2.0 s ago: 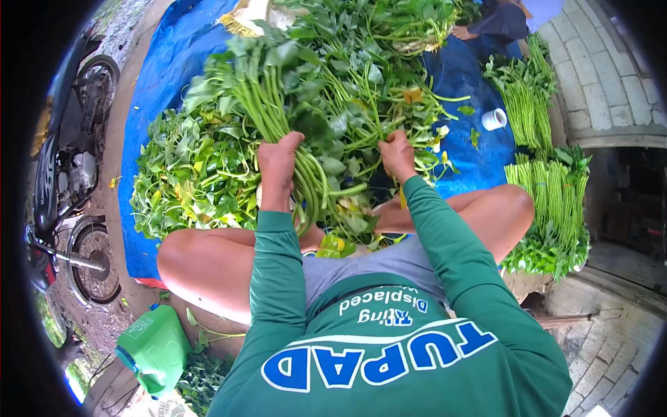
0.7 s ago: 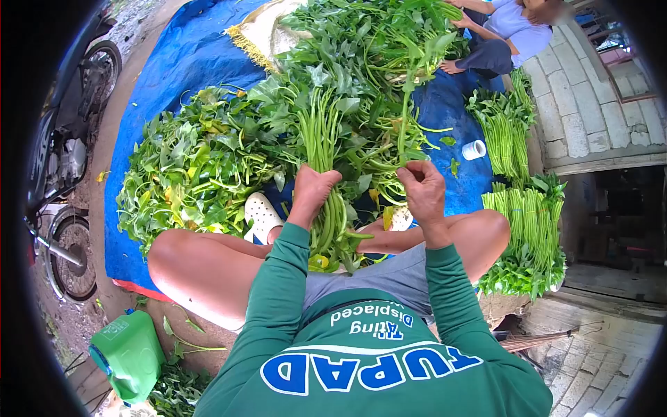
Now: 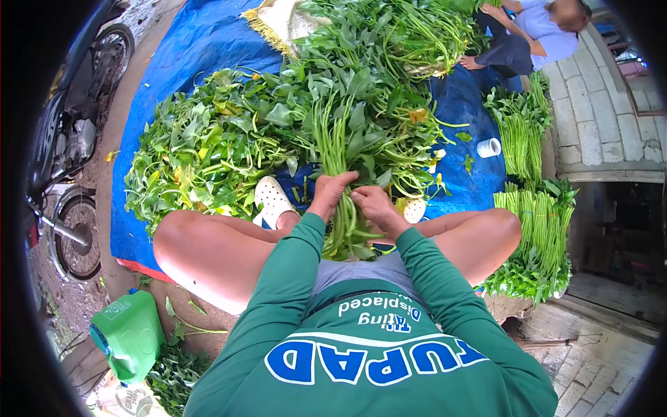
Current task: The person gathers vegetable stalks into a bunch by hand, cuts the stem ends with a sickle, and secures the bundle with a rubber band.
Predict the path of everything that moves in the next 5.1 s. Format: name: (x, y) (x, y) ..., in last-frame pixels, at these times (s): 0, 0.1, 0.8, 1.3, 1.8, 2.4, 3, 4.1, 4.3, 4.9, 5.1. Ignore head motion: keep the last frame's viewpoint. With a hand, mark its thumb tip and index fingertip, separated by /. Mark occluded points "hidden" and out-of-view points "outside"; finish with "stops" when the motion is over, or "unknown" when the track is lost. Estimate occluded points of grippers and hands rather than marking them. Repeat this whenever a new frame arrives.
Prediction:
bunch of leafy green stalks: (335, 158) (328, 151) (253, 105) (257, 104) (262, 103) (265, 117) (297, 124) (321, 143) (293, 129) (311, 127) (324, 126)
handful of leafy green stalks: hidden hidden (375, 79) (381, 67) (421, 76) hidden hidden hidden hidden hidden hidden
single leafy green stalk: hidden hidden hidden hidden hidden hidden (422, 87) (341, 142) hidden hidden hidden
single leafy green stalk: hidden hidden hidden hidden hidden hidden hidden hidden hidden (447, 86) (470, 92)
left hand: (354, 173)/(351, 176) (345, 170)/(344, 172) (284, 128)/(282, 123) (285, 120)/(283, 119) (289, 124)/(289, 121) (290, 134)/(293, 133) (317, 143)/(317, 147) (340, 154)/(337, 152) (314, 145)/(311, 144) (330, 140)/(331, 139) (345, 141)/(346, 140)
right hand: (352, 193)/(353, 195) (347, 191)/(346, 191) (391, 106)/(404, 83) (400, 96)/(406, 76) (446, 98)/(430, 92) (418, 153)/(422, 156) (455, 123)/(449, 119) (339, 183)/(337, 173) (399, 148)/(398, 145) (449, 118)/(451, 114) (466, 115)/(469, 111)

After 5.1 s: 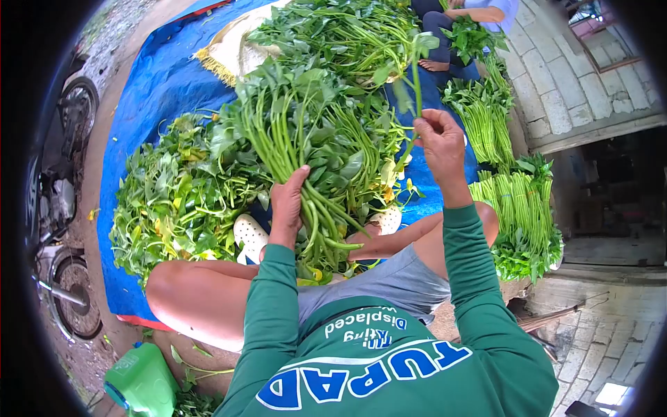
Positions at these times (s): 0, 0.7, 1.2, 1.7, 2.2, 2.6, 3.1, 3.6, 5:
bunch of leafy green stalks: (283, 158) (292, 185) (279, 174) (241, 172) (263, 169) (287, 171) (292, 186) (293, 180) (225, 150)
single leafy green stalk: (418, 96) (303, 165) hidden hidden hidden hidden hidden hidden hidden
single leafy green stalk: hidden hidden hidden (319, 132) (361, 81) (322, 131) (306, 174) hidden hidden
left hand: (305, 169)/(307, 169) (306, 187)/(313, 185) (309, 198)/(304, 189) (264, 183)/(262, 184) (287, 185)/(283, 182) (309, 177)/(307, 176) (304, 182)/(307, 181) (318, 190)/(315, 189) (239, 156)/(246, 147)
right hand: (418, 120)/(420, 115) (314, 181)/(314, 181) (282, 137)/(280, 137) (334, 159)/(339, 159) (417, 141)/(409, 136) (367, 189)/(363, 184) (342, 223)/(341, 231) (336, 196)/(338, 196) (347, 276)/(347, 271)

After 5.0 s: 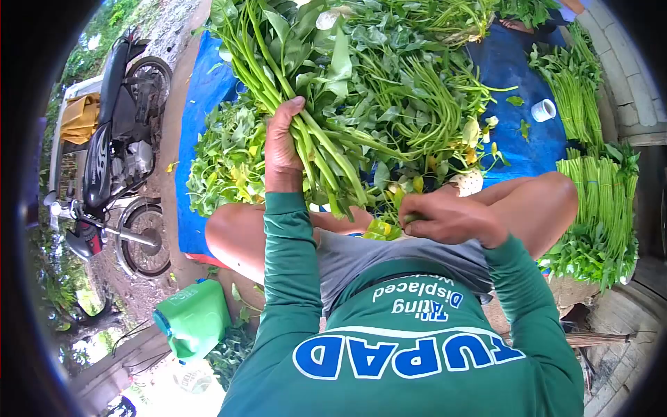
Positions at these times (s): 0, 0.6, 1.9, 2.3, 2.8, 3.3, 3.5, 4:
bunch of leafy green stalks: (283, 96) (302, 99) (239, 127) (228, 132) (225, 132) (246, 120) (261, 117) (316, 109)
single leafy green stalk: hidden hidden hidden (365, 138) (360, 137) (409, 105) (422, 90) (438, 45)
left hand: (296, 100)/(307, 92) (299, 115)/(322, 104) (257, 116)/(254, 119) (234, 119)/(235, 124) (238, 121)/(242, 127) (261, 118)/(266, 124) (285, 117)/(289, 121) (343, 120)/(341, 115)
right hand: (402, 229)/(404, 224) (362, 128)/(361, 121) (327, 200)/(333, 215) (391, 173)/(389, 159) (397, 133)/(400, 135) (452, 105)/(449, 117) (467, 110)/(459, 119) (465, 112)/(470, 110)

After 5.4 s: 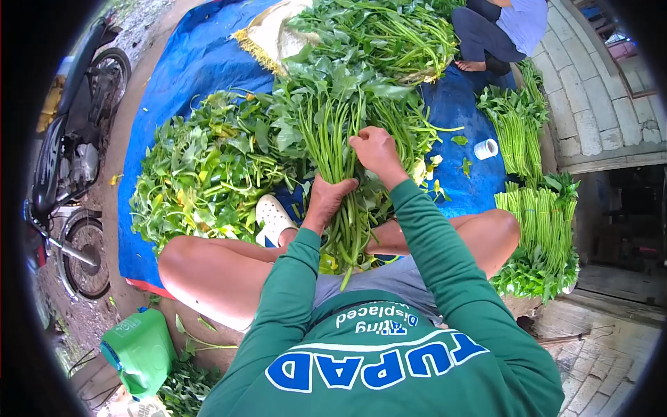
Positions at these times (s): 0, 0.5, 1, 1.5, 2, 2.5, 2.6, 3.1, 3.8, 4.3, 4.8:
bunch of leafy green stalks: (336, 162) (313, 157) (290, 147) (263, 138) (257, 138) (279, 138) (279, 138) (297, 145) (328, 171) (323, 173) (301, 153)
single leafy green stalk: hidden hidden hidden hidden hidden (416, 115) (441, 100) (442, 119) (350, 178) hidden hidden
left hand: (356, 180)/(349, 167) (331, 161)/(329, 159) (309, 151)/(303, 145) (287, 145)/(282, 143) (274, 141)/(276, 145) (300, 146)/(294, 143) (299, 147)/(294, 145) (319, 160)/(317, 155) (343, 180)/(348, 182) (343, 179)/(342, 180) (322, 165)/(321, 165)
right hand: (356, 137)/(361, 134) (367, 157)/(371, 162) (359, 227)/(356, 227) (349, 221)/(343, 215) (414, 153)/(415, 152) (424, 130)/(421, 135) (448, 110)/(442, 112) (452, 150)/(442, 143) (360, 200)/(355, 203) (344, 209)/(345, 206) (405, 148)/(406, 148)

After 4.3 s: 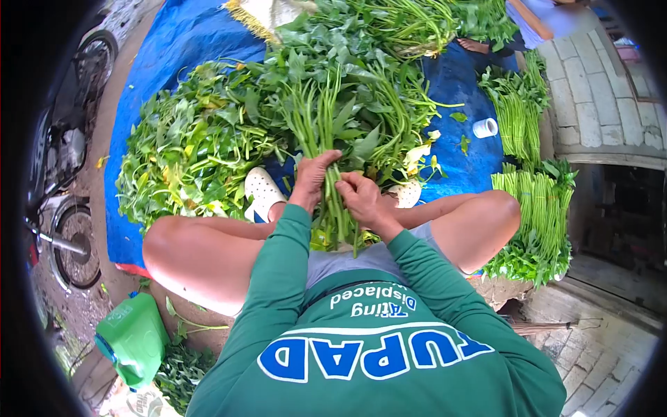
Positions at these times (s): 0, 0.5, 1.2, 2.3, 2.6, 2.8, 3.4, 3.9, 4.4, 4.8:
bunch of leafy green stalks: (317, 144) (293, 123) (299, 123) (316, 144) (312, 146) (311, 148) (305, 131) (310, 127) (282, 118) (274, 111)
single leafy green stalk: hidden (396, 99) (432, 75) (340, 148) hidden hidden hidden hidden hidden hidden
left hand: (338, 151)/(336, 152) (316, 135)/(315, 136) (323, 133)/(323, 138) (331, 146)/(337, 152) (329, 148)/(328, 148) (333, 155)/(333, 158) (323, 141)/(330, 141) (323, 133)/(332, 137) (306, 120)/(306, 118) (296, 118)/(293, 109)
right hand: (338, 183)/(339, 179) (404, 121)/(405, 121) (446, 98)/(443, 92) (350, 165)/(347, 166) (346, 173)/(343, 175) (341, 174)/(342, 175) (352, 119)/(346, 120) (342, 140)/(337, 139) (348, 197)/(350, 195) (373, 183)/(366, 185)

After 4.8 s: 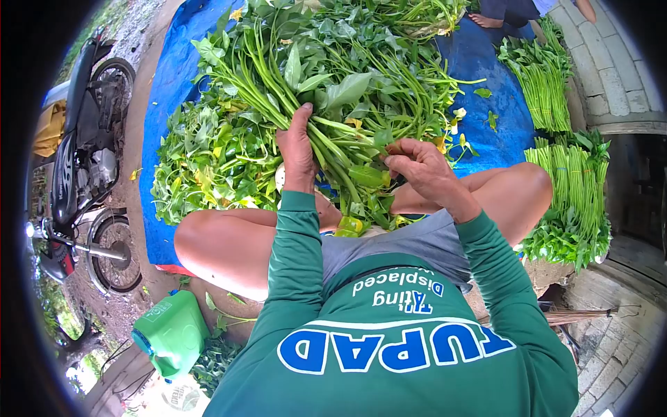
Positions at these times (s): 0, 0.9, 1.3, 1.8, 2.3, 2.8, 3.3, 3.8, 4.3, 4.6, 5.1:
bunch of leafy green stalks: (287, 104) (281, 89) (272, 102) (277, 101) (239, 109) (284, 101) (293, 109) (316, 117) (327, 129) (334, 130) (325, 124)
single leafy green stalk: hidden hidden hidden hidden hidden (407, 66) (423, 76) (441, 45) (362, 61) (354, 133) hidden
left hand: (307, 107)/(305, 100) (294, 98)/(315, 90) (290, 103)/(297, 94) (297, 106)/(298, 101) (259, 105)/(263, 111) (302, 105)/(304, 109) (312, 112)/(314, 116) (335, 122)/(337, 127) (347, 131)/(350, 135) (348, 135)/(357, 139) (350, 136)/(351, 141)
right hand: (389, 161)/(384, 164) (344, 142)/(347, 140) (375, 199)/(380, 194) (348, 150)/(352, 143) (418, 109)/(416, 112) (418, 83)/(417, 84) (434, 99)/(432, 95) (479, 69)/(467, 76) (383, 94)/(380, 93) (370, 155)/(369, 158) (370, 166)/(367, 160)

